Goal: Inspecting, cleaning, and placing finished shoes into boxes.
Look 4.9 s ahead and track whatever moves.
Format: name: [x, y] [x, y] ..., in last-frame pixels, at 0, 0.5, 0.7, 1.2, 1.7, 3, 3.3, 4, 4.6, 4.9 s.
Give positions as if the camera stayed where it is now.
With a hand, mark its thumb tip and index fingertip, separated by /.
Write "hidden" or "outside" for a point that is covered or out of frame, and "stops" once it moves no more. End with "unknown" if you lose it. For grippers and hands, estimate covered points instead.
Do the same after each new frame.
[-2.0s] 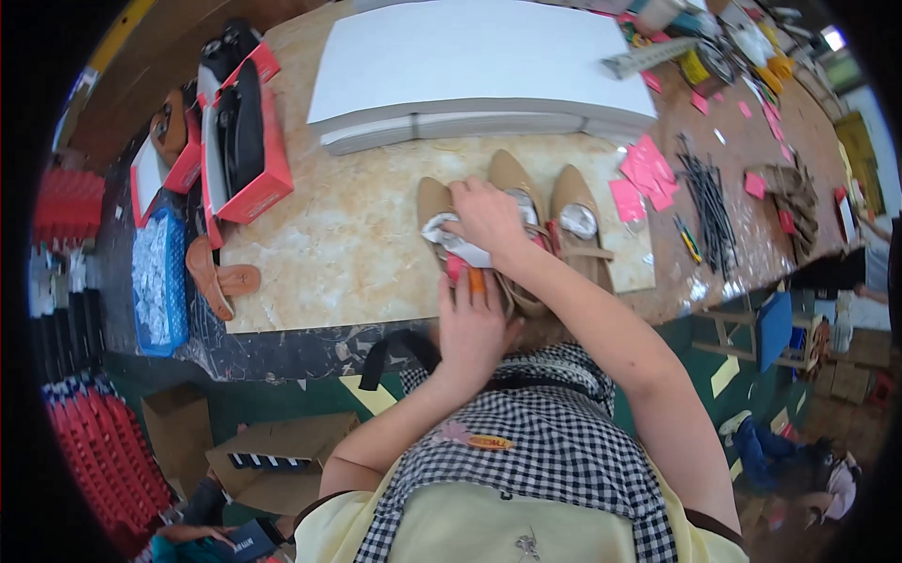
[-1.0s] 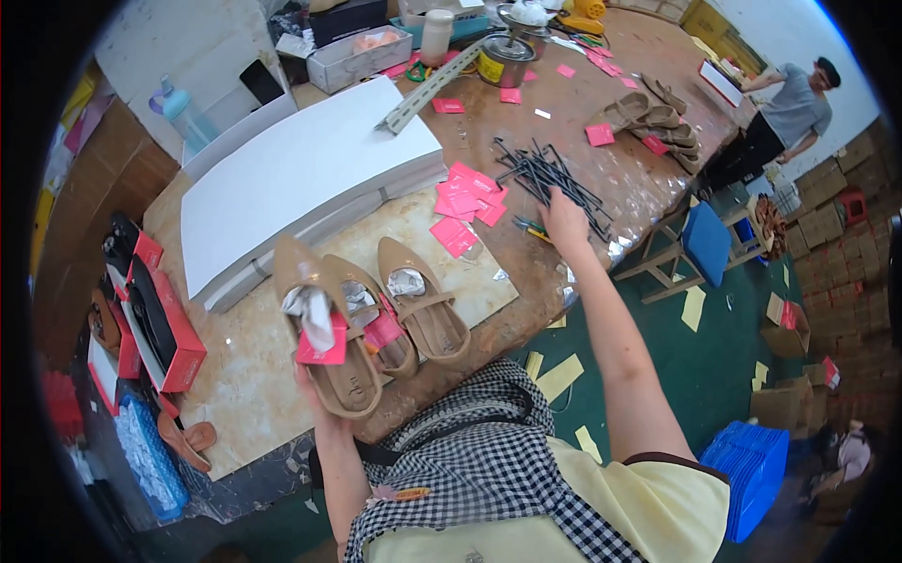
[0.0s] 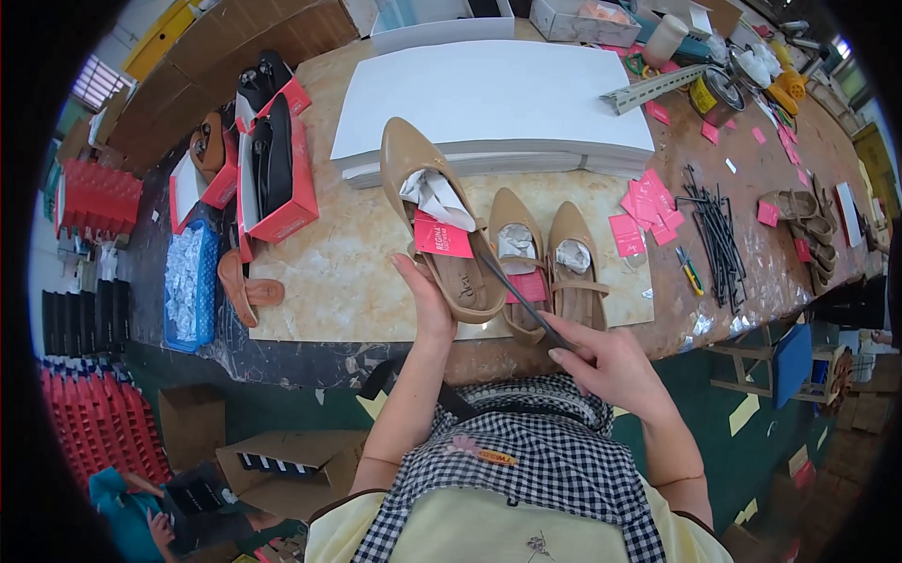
tan pointed flat shoe: [440, 225] [464, 230] [472, 233] [466, 245] [356, 281] stops
crumpled white stuffing paper: [435, 196] [454, 202] [464, 206] [462, 216] [348, 249] stops
black plastic shoe stick: [521, 300] [503, 251] [506, 247] [472, 246] [347, 288] stops
orange rubber finger cot: hidden hidden hidden hidden [483, 268] [588, 319] [588, 333] [649, 341] [622, 362] [595, 369]
left hand: [390, 255]/[444, 229] [408, 260]/[460, 231] [417, 272]/[470, 237] [437, 289]/[475, 259] [464, 286]/[466, 244] [469, 333]/[556, 285] [481, 363]/[555, 307] [498, 433]/[517, 415] [550, 448]/[570, 430] [570, 408]/[576, 361]
right hand: [564, 347]/[554, 309] [530, 316]/[513, 282] [527, 303]/[514, 278] [496, 299]/[499, 273] [697, 259]/[704, 245] [590, 314]/[577, 301] [606, 320]/[594, 316] [663, 338]/[656, 335] [634, 357]/[630, 352] [609, 365]/[606, 360]

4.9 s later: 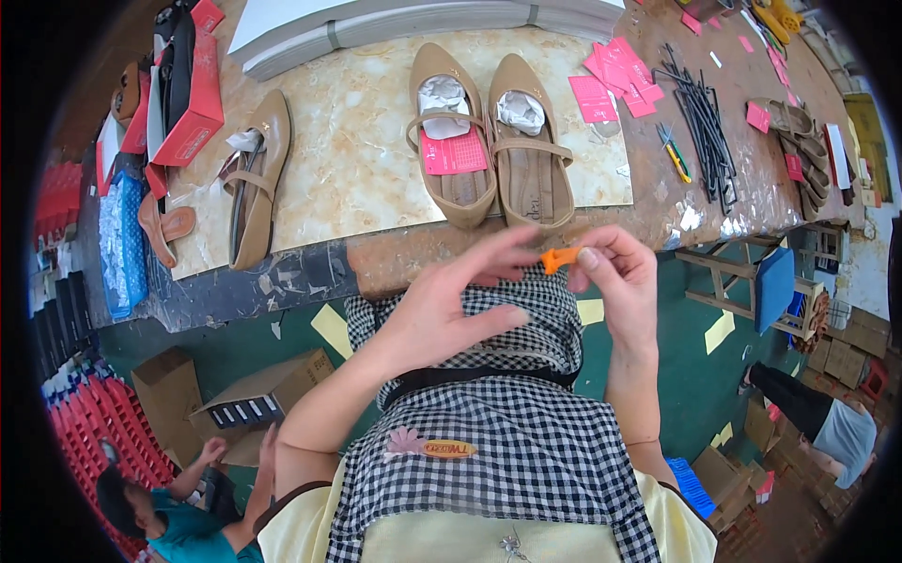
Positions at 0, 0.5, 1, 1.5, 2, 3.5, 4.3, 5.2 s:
orange rubber finger cot: [560, 259] [672, 221] [544, 255] [528, 265] [510, 296] [506, 338] [504, 315] [495, 366]
left hand: [527, 314]/[532, 247] [414, 279]/[419, 281] [531, 277]/[538, 242] [505, 253]/[506, 230] [501, 262]/[500, 247] [509, 346]/[491, 353] [485, 299]/[488, 301] [513, 402]/[546, 375]
right hand: [579, 253]/[575, 247] [681, 235]/[671, 243] [568, 256]/[569, 259] [547, 277]/[550, 267] [528, 277]/[526, 247] [518, 287]/[507, 290] [521, 281]/[511, 282] [483, 312]/[475, 310]

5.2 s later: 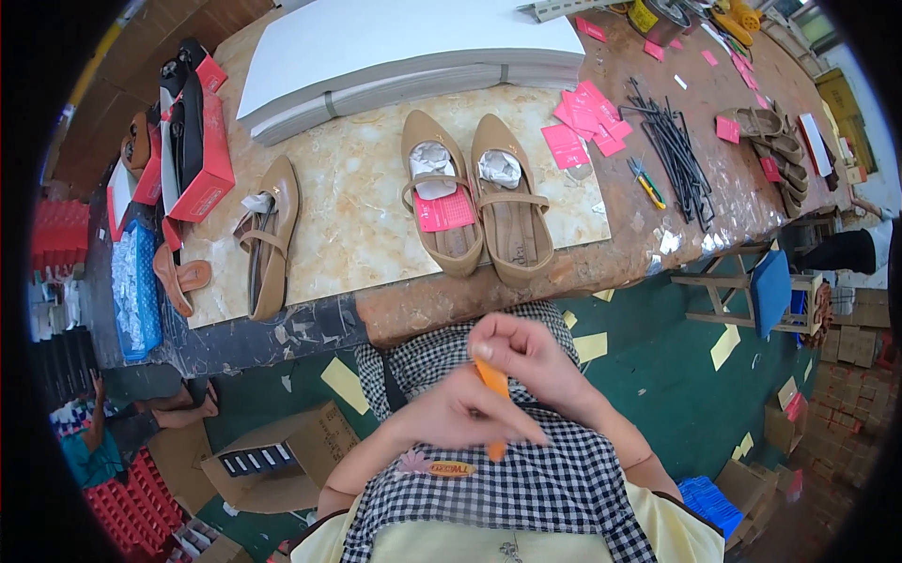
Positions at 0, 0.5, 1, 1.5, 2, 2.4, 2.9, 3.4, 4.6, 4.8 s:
tan pointed flat shoe: [441, 193] [441, 193] [441, 193] [441, 193] [441, 193] [441, 193] [429, 203] [370, 171] [320, 225] [320, 225]
black plastic shoe stick: hidden hidden hidden hidden hidden hidden [686, 152] [454, 228] [309, 239] [309, 239]
orange rubber finger cot: [493, 394] [505, 324] [524, 311] [486, 276] [451, 229] [428, 221] [386, 224] hidden [442, 218] hidden
left hand: [511, 425]/[538, 398] [481, 359]/[513, 296] [459, 372]/[507, 282] [502, 374]/[467, 255] [461, 321]/[451, 218] [379, 239]/[419, 195] [402, 211]/[406, 193] [319, 215]/[390, 183] [450, 223]/[438, 199] [483, 211]/[476, 192]
right hand: [479, 348]/[473, 348] [509, 301]/[491, 290] [486, 335]/[482, 320] [495, 313]/[512, 288] [464, 281]/[473, 263] [502, 232]/[505, 218] [688, 160]/[695, 164] [494, 271]/[484, 245] [680, 184]/[686, 189] [679, 179]/[684, 183]

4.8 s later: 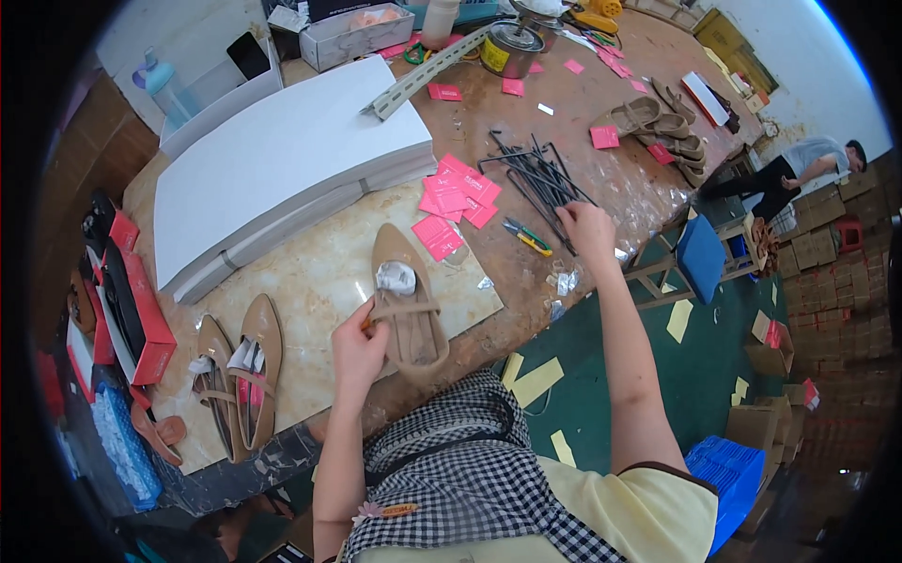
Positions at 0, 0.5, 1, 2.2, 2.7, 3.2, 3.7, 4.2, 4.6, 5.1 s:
tan pointed flat shoe: [218, 387] [218, 387] [218, 387] [218, 387] [218, 387] [219, 385] [238, 391] stops
tan pointed flat shoe: [407, 303] [344, 317] [299, 316] [319, 336] [323, 340] [342, 356] [310, 362] stops
black plastic shoe stick: [251, 383] [251, 383] [251, 383] [251, 383] [251, 383] [258, 367] [269, 377] stops
black plastic shoe stick: [564, 229] [523, 215] hidden [325, 330] [335, 340] [349, 360] [317, 373] stops
orange rubber finger cot: hidden hidden hidden hidden hidden [227, 395] [138, 368] [151, 354] [118, 429] [108, 450]
red shoebox with black shoes: [131, 317] [131, 317] [131, 317] [131, 317] [131, 317] [131, 317] [131, 317] [126, 329] [79, 394] [101, 469]
left hand: [382, 322]/[373, 302] [302, 340]/[362, 321] [290, 345]/[322, 317] [313, 380]/[337, 332] [345, 373]/[342, 344] [281, 402]/[245, 379] [181, 364]/[151, 353] [172, 364]/[159, 360] [132, 429]/[129, 430] [119, 433]/[108, 434]
right hand: [562, 213]/[569, 213] [548, 249]/[537, 218] [447, 329]/[435, 308] [352, 362]/[347, 333] [360, 379]/[358, 363] [388, 363]/[372, 326] [385, 325]/[367, 301] stops

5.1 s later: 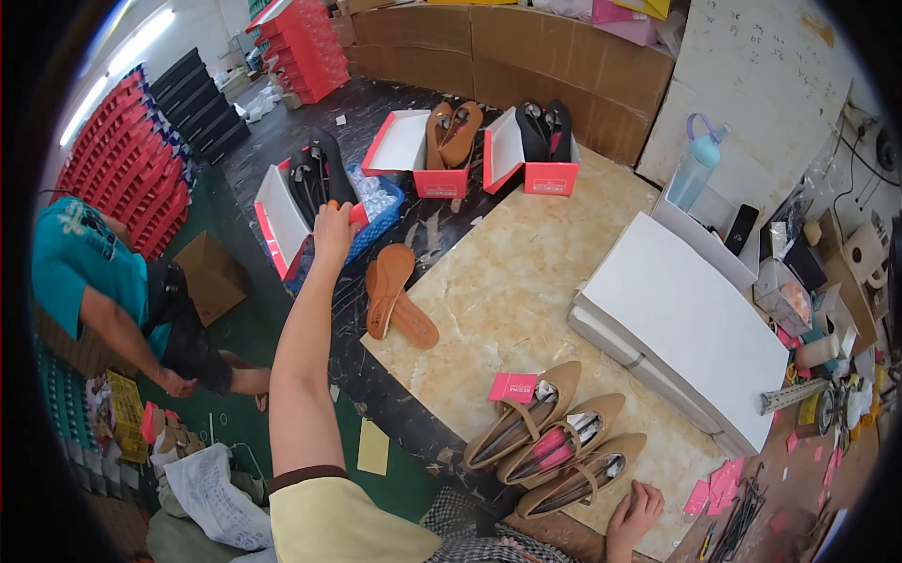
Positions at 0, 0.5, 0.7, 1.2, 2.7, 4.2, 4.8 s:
tan pointed flat shoe: [523, 415] [523, 415] [530, 409] [520, 417] hidden [546, 269] [546, 269]
tan pointed flat shoe: [561, 439] [561, 439] [579, 427] [564, 429] hidden [512, 209] [512, 209]
tan pointed flat shoe: [582, 476] [582, 476] [595, 472] [567, 474] hidden [522, 231] [522, 231]
orange rubber finger cot: [333, 205] [557, 443] [553, 440] [539, 438] [658, 520] hidden [691, 322]
tan pointed flat shoe: hidden hidden hidden hidden [786, 528] [584, 473] [628, 502]
left hand: [362, 222]/[353, 205] [567, 494]/[569, 461] [562, 487]/[571, 454] [543, 473]/[549, 448] [625, 547]/[664, 536] [544, 447]/[548, 432] [687, 380]/[705, 336]
right hand: [628, 504]/[638, 488] [628, 505]/[638, 490] [629, 501]/[638, 485] [623, 503]/[634, 488] [796, 545]/[801, 545] [788, 552]/[792, 543] [665, 520]/[684, 503]

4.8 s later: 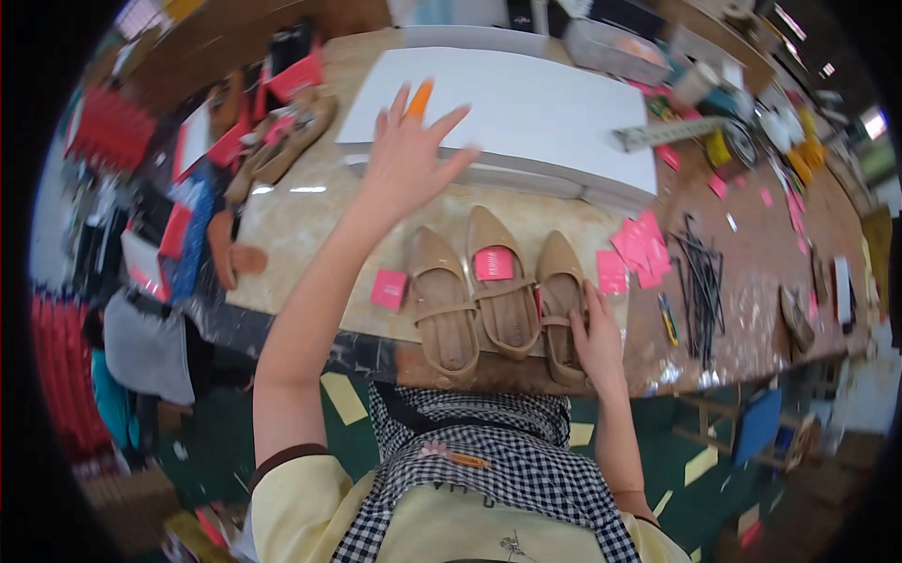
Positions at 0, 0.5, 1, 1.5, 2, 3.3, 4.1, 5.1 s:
orange rubber finger cot: [420, 100] [560, 143] [540, 268] [549, 355] [568, 302] [479, 269] [496, 332] [410, 235]
tan pointed flat shoe: [443, 301] [443, 301] [443, 301] [443, 301] [443, 301] [443, 301] [443, 301] [428, 232]
tan pointed flat shoe: [502, 281] [502, 281] [502, 281] [502, 281] [502, 281] [502, 281] [486, 300] [527, 286]
tan pointed flat shoe: [562, 307] [567, 313] [567, 313] [553, 286] [563, 280] [544, 301] stops
white stuffing paper: [500, 115] [530, 130] [551, 330] [551, 295] hidden hidden [564, 288] [564, 288]
white stuffing paper: hidden hidden [520, 131] [520, 131] [520, 131] [580, 295] [485, 290] [527, 265]
left hand: [461, 152]/[452, 102] [567, 211]/[565, 195] [547, 289]/[551, 261] [561, 399]/[558, 351] [574, 336]/[569, 287] [455, 247]/[495, 251] [511, 380]/[508, 331] [437, 264]/[442, 254]
right hand: [578, 314]/[591, 286] [628, 334]/[647, 298] [544, 356]/[578, 288] [556, 305]/[553, 277] [581, 302]/[593, 273] [579, 307]/[598, 271] [505, 294]/[497, 265] [549, 287]/[554, 260]

